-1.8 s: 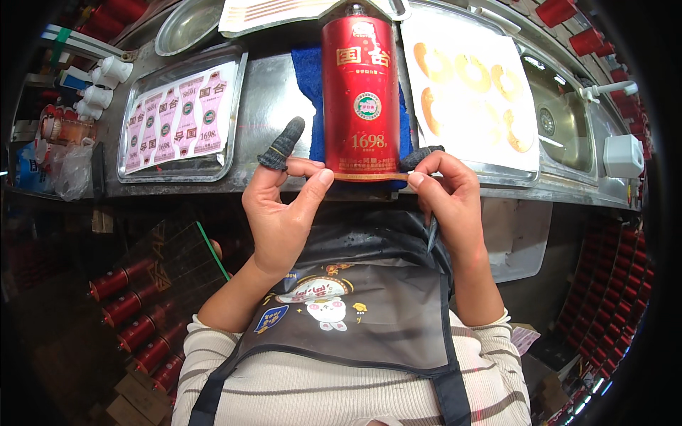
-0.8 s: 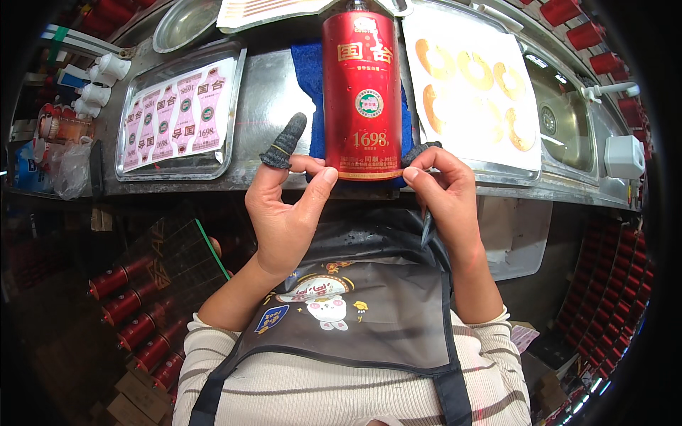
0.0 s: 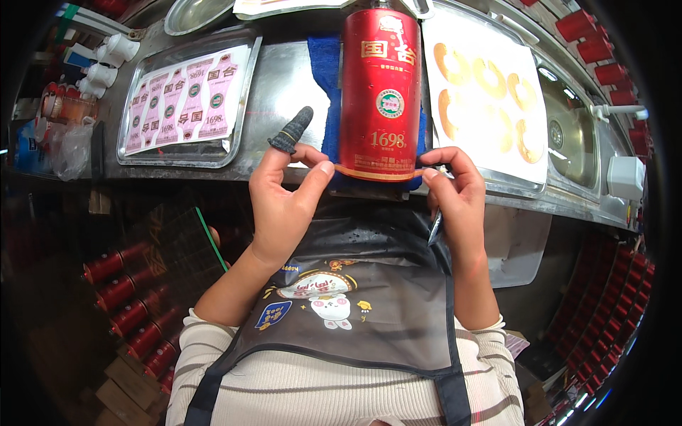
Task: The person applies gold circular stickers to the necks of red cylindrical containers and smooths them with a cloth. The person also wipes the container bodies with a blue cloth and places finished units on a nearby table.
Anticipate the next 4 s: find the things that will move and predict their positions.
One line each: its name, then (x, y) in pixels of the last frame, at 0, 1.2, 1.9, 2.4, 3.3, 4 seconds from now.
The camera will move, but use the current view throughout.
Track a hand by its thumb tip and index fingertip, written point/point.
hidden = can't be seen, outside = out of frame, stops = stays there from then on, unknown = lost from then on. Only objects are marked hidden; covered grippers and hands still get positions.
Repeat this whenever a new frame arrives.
thin gold strip sticker: (378, 176) (379, 175) (399, 175) (396, 174) (396, 170) (391, 165)
left hand: (327, 164)/(315, 144) (383, 174)/(359, 116) (370, 169)/(355, 120) (357, 160)/(352, 118) (360, 158)/(356, 123) (364, 205)/(347, 202)
right hand: (426, 170)/(425, 163) (411, 168)/(427, 143) (418, 171)/(434, 142) (420, 169)/(436, 142) (416, 163)/(434, 138) (414, 162)/(431, 136)

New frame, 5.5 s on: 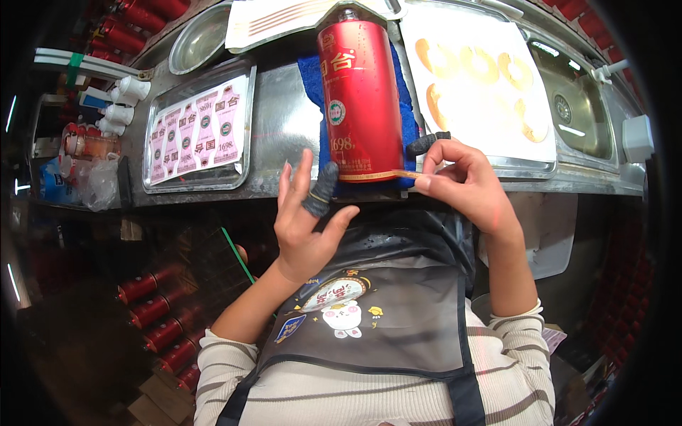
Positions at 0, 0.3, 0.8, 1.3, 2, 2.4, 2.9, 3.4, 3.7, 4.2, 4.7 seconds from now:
thin gold strip sticker: (375, 176) (384, 175) (392, 175) (379, 176) (381, 176) (381, 178) (398, 177) (381, 180) (393, 177) (375, 181) (373, 180)
left hand: (351, 209)/(336, 173) (355, 208)/(350, 181) (383, 180)/(381, 139) (344, 205)/(338, 179) (374, 182)/(359, 135) (349, 204)/(342, 177) (386, 184)/(379, 161) (346, 203)/(342, 178) (368, 196)/(364, 180) (366, 196)/(344, 148) (354, 207)/(349, 180)
right hand: (419, 180)/(429, 178) (417, 170)/(428, 172) (413, 172)/(416, 175) (419, 170)/(422, 174) (412, 178)/(414, 175) (417, 175)/(421, 178) (417, 173)/(419, 178) (415, 173)/(418, 178) (416, 172)/(417, 178) (412, 170)/(415, 175) (382, 179)/(413, 166)

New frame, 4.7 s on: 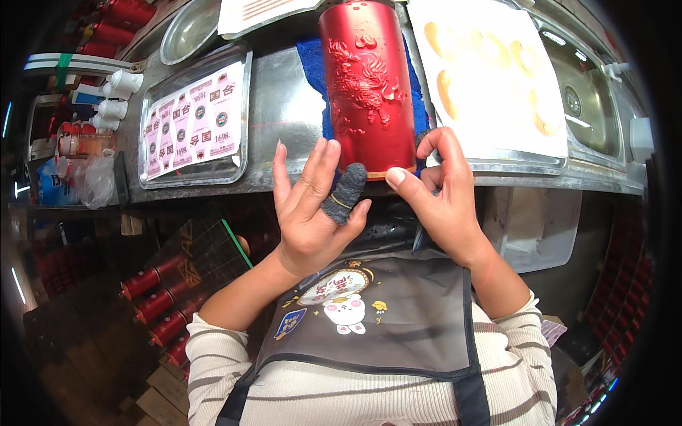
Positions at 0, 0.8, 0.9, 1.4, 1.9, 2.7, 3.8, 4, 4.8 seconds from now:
thin gold strip sticker: (377, 175) (378, 176) (383, 174) (387, 174) (391, 172) hidden (363, 171) (365, 171) (372, 172)
left hand: (357, 202)/(352, 174) (355, 200)/(338, 166) (354, 202)/(340, 172) (349, 196)/(340, 171) (345, 196)/(343, 172) (391, 196)/(378, 188) (367, 181)/(356, 113) (393, 160)/(398, 133) (375, 168)/(326, 105)
right hand: (387, 174)/(421, 160) (372, 179)/(413, 136) (362, 172)/(411, 133) (365, 173)/(408, 134) (377, 171)/(408, 134) (436, 168)/(430, 149) (412, 205)/(401, 196) (410, 205)/(402, 195) (414, 205)/(409, 188)

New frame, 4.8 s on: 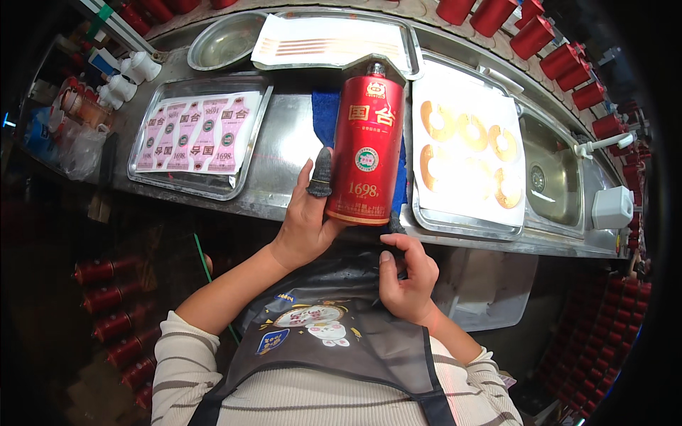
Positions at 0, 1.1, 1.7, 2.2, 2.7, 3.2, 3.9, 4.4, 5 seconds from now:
red bottle with gold lettering: (367, 147) (371, 146) (371, 146) (403, 143) (213, 299) (190, 421) (184, 416) (133, 396) hidden
thin gold strip sticker: (357, 218) (362, 220) (362, 220) (396, 200) (278, 345) hidden hidden hidden hidden
left hand: (357, 216)/(332, 154) (360, 119)/(349, 118) (327, 97)/(326, 122) (399, 54)/(387, 62) (163, 263)/(158, 255) outside outside (99, 370)/(99, 370) outside
right hand: (386, 253)/(385, 237) (418, 213)/(422, 194) (449, 163)/(448, 154) (390, 211)/(422, 146) (324, 252)/(264, 202) (300, 146)/(271, 118) (369, 96)/(359, 65) (348, 137)/(343, 120) (479, 124)/(466, 120)

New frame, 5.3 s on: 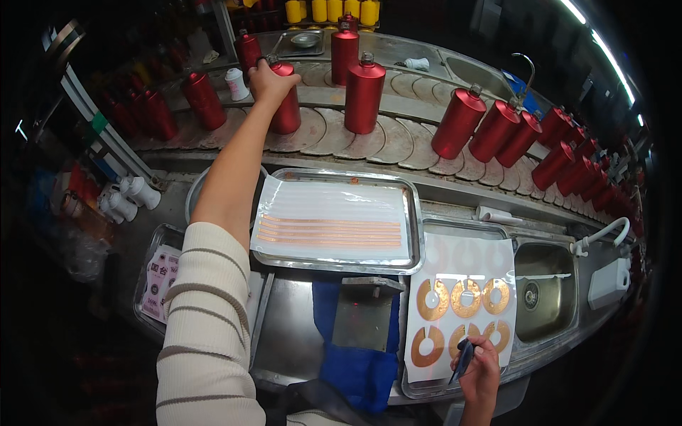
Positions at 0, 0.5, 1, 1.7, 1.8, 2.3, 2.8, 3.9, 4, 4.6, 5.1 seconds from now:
plain red bottle: (282, 100) (169, 285) (181, 309) (181, 325) (179, 328) (155, 328) (155, 328) (172, 313) (175, 313) (174, 317) (173, 319)
gold ring sticker: (496, 296) (496, 296) (462, 289) (507, 285) (509, 281) (373, 341) (295, 293) (295, 299) (296, 299) (290, 301) (286, 300)
small dark blue scraper: (462, 362) (380, 383) (427, 357) (485, 330) (481, 336) outside (222, 379) hidden hidden hidden hidden
left hand: (298, 78)/(266, 65) (185, 293)/(166, 236) (188, 347)/(177, 275) (220, 365)/(195, 299) (220, 365)/(195, 298) (183, 385)/(171, 344) (183, 346)/(167, 322) (186, 325)/(187, 283) (187, 324)/(189, 283) (186, 327)/(186, 292) (186, 331)/(186, 290)
right hand: (479, 348)/(472, 338) (388, 354)/(379, 354) (432, 325)/(441, 313) (493, 298)/(500, 298) (488, 300)/(495, 300) (257, 384)/(269, 366) (213, 334)/(208, 300) (210, 316)/(227, 271) (212, 315)/(229, 271) (205, 328)/(227, 276) (207, 327)/(225, 277)

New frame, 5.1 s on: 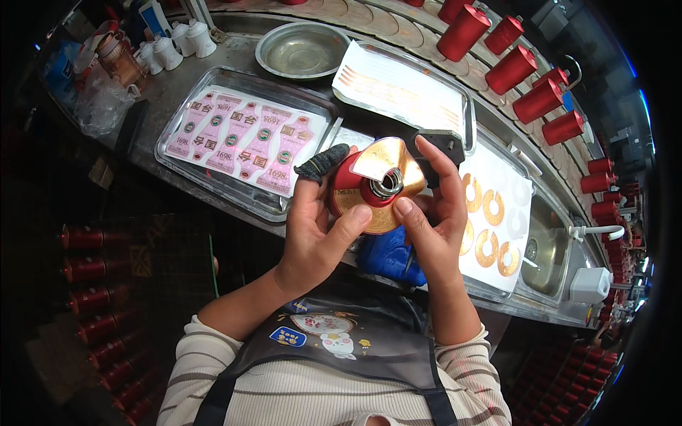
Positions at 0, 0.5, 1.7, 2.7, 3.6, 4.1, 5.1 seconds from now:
gold ring sticker: (380, 185) (381, 185) (380, 188) (375, 175) (366, 189) stops
left hand: (365, 208)/(348, 153) (363, 209)/(347, 154) (361, 211)/(345, 152) (384, 236)/(372, 216) (361, 247)/(351, 156) (357, 217)/(358, 155) (358, 223)/(354, 156)
right hand: (397, 201)/(419, 142) (395, 201)/(418, 141) (389, 203)/(415, 144) (397, 179)/(404, 134) (400, 200)/(403, 141) (376, 217)/(401, 148) (386, 208)/(399, 146)

